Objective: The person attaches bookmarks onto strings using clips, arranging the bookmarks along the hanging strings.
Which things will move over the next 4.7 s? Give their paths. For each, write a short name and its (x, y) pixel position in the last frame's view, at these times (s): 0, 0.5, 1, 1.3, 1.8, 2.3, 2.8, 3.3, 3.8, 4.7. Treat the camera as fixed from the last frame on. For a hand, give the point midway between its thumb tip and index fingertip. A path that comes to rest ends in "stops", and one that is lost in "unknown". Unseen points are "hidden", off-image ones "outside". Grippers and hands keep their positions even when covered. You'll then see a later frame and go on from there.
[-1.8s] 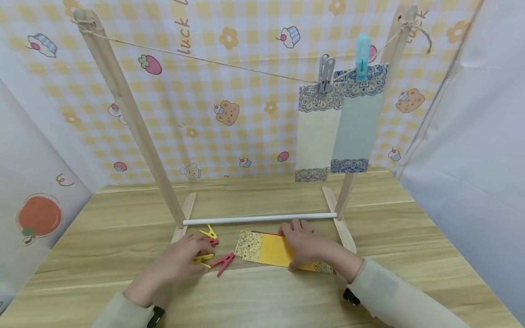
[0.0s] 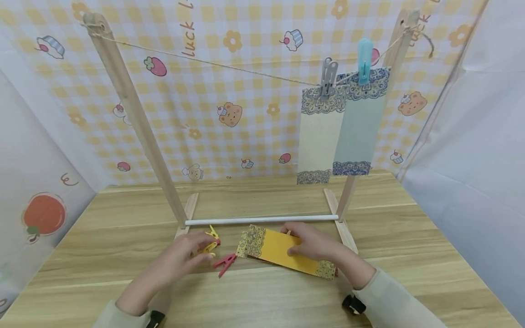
yellow bookmark with patterned ends: (290, 251) (288, 251) (286, 243) (284, 231) (282, 215) (290, 194) (292, 181) (290, 172) (286, 165) (286, 147)
yellow plastic clip: (209, 248) (211, 239) (211, 225) (212, 216) (216, 203) (221, 178) (226, 152) (239, 128) (253, 98) (267, 74)
left hand: (212, 252) (212, 243) (210, 229) (212, 220) (216, 205) (219, 181) (224, 153) (239, 130) (253, 100) (267, 66)
right hand: (282, 246) (280, 245) (280, 237) (281, 227) (283, 213) (292, 193) (296, 180) (292, 170) (290, 161) (289, 143)

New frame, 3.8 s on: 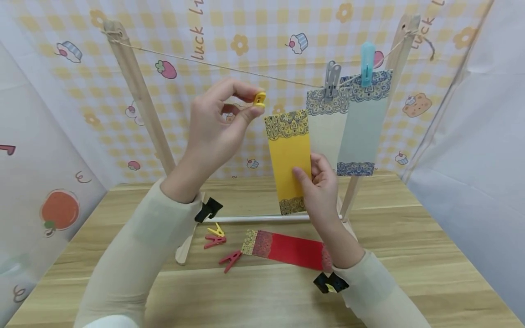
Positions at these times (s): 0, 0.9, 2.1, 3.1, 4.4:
yellow bookmark with patterned ends: (290, 164) (291, 147) (295, 139) (292, 143) (294, 144)
yellow plastic clip: (260, 99) (272, 77) (292, 76) (291, 83) (292, 86)
left hand: (260, 102) (273, 69) (294, 67) (292, 74) (291, 68)
right hand: (294, 161) (294, 143) (298, 137) (293, 140) (307, 154)

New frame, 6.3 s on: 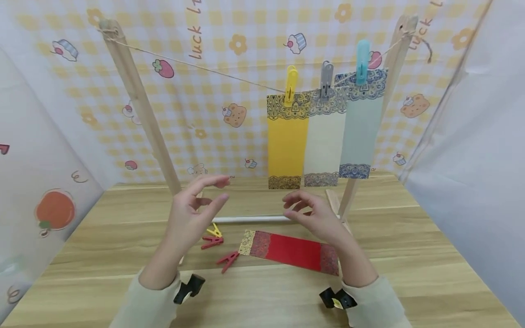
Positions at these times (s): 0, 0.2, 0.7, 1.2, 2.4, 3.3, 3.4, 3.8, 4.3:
left hand: (226, 188) (221, 203) (219, 225) (219, 237) (218, 270) (219, 264) (220, 262) (218, 254) (219, 250)
right hand: (282, 208) (276, 217) (270, 230) (265, 236) (272, 253) (271, 249) (270, 247) (270, 243) (270, 239)

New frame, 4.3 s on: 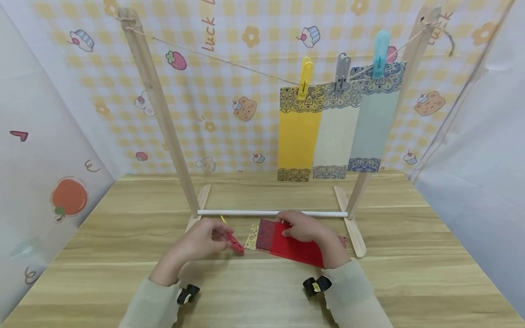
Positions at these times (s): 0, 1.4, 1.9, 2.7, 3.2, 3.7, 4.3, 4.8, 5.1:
red bookmark with patterned ends: (301, 243) (290, 231) (285, 230) (280, 226) (277, 212) (279, 191) (273, 175) (271, 164) (269, 156)
red plastic clip: (235, 243) (224, 213) (223, 208) (219, 199) (218, 181) (218, 155) (217, 123) (226, 102) (230, 94)
left hand: (226, 242) (219, 212) (217, 208) (211, 200) (209, 183) (208, 156) (209, 120) (219, 99) (226, 90)
right hand: (278, 234) (272, 223) (269, 220) (266, 215) (269, 197) (276, 171) (274, 153) (274, 140) (272, 132)

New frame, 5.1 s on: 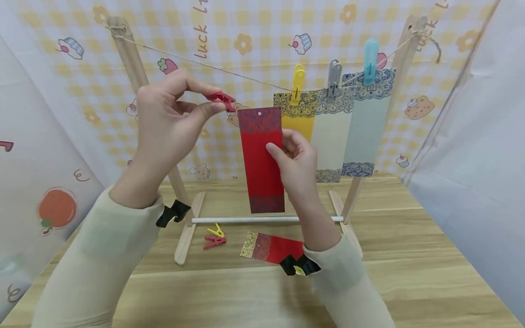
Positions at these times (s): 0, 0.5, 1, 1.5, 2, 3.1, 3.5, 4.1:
red bookmark with patterned ends: (263, 161) (269, 148) (266, 144) (265, 140) (264, 139) (261, 145) (258, 141) (258, 141)
red plastic clip: (223, 101) (230, 83) (245, 67) (253, 68) (255, 76) (256, 85) stops
left hand: (219, 97) (226, 76) (245, 56) (250, 53) (252, 62) (255, 68) (254, 74) (222, 118)
right hand: (266, 138) (273, 123) (271, 117) (270, 115) (267, 116) (274, 131) (287, 144) (299, 168)

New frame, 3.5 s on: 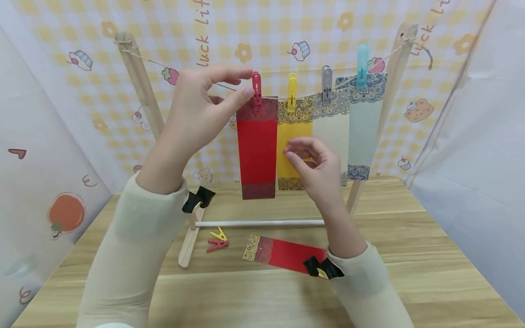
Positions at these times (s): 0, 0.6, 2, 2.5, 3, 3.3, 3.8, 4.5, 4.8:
left hand: (250, 80) (220, 122) (204, 215) (209, 234) (212, 243) (213, 245) (212, 247) (207, 254) (206, 255)
right hand: (285, 147) (298, 171) (265, 237) (267, 250) (267, 257) (268, 259) (267, 261) (268, 260) (267, 257)

